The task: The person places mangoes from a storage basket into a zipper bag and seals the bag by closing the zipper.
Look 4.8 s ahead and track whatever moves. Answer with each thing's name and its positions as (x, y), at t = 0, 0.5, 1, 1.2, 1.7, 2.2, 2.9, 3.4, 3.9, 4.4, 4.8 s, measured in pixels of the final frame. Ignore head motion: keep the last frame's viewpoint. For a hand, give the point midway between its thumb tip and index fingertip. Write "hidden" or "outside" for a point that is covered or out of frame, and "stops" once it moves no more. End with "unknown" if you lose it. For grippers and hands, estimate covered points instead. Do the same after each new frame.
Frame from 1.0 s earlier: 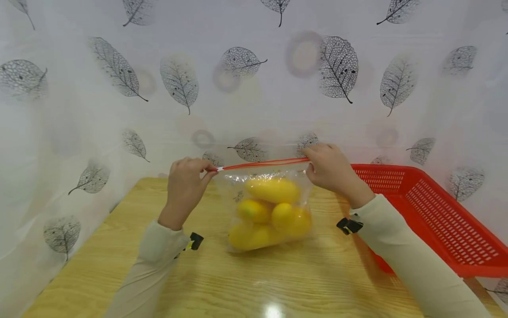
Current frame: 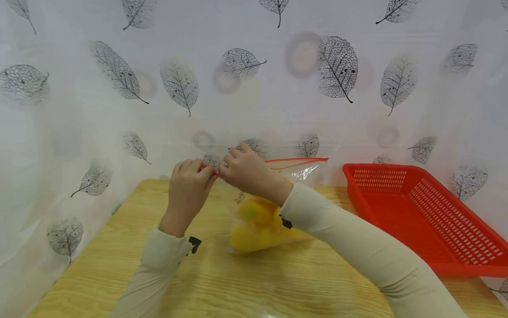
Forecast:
left hand: (214, 176) (217, 177) (218, 176) (219, 175) (223, 176) (224, 178) (223, 180) (224, 180) (224, 181) (223, 181) (234, 180)
right hand: (225, 171) (228, 174) (241, 173) (241, 173) (237, 173) (247, 177) (268, 177) (278, 177) (287, 177) (293, 176) (294, 174)

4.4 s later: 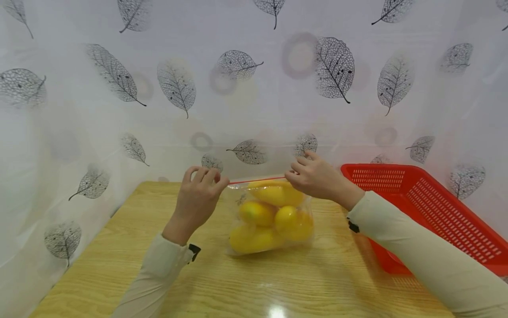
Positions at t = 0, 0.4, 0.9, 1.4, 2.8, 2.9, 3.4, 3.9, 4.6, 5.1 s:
left hand: (221, 183) (231, 181) (238, 180) (237, 182) (234, 182) stops
right hand: (290, 177) (291, 175) (292, 175) (299, 177) (315, 173) (316, 173) (322, 171) (327, 171) stops

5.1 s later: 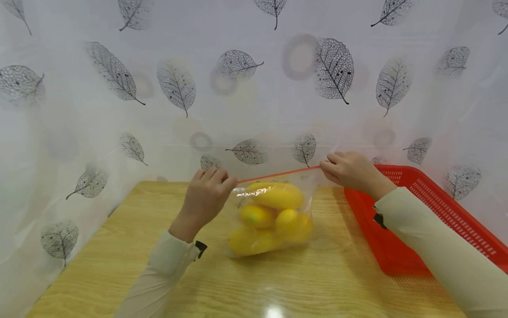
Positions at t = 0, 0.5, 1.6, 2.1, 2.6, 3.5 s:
clear zipper bag of mangoes: (271, 214) (275, 217) (310, 242) (316, 244) (304, 235) (253, 199)
left hand: (231, 183) (252, 199) (271, 227) (265, 237) (256, 226) (217, 191)
right hand: (326, 169) (312, 156) (345, 223) (343, 223) (328, 215) (290, 189)

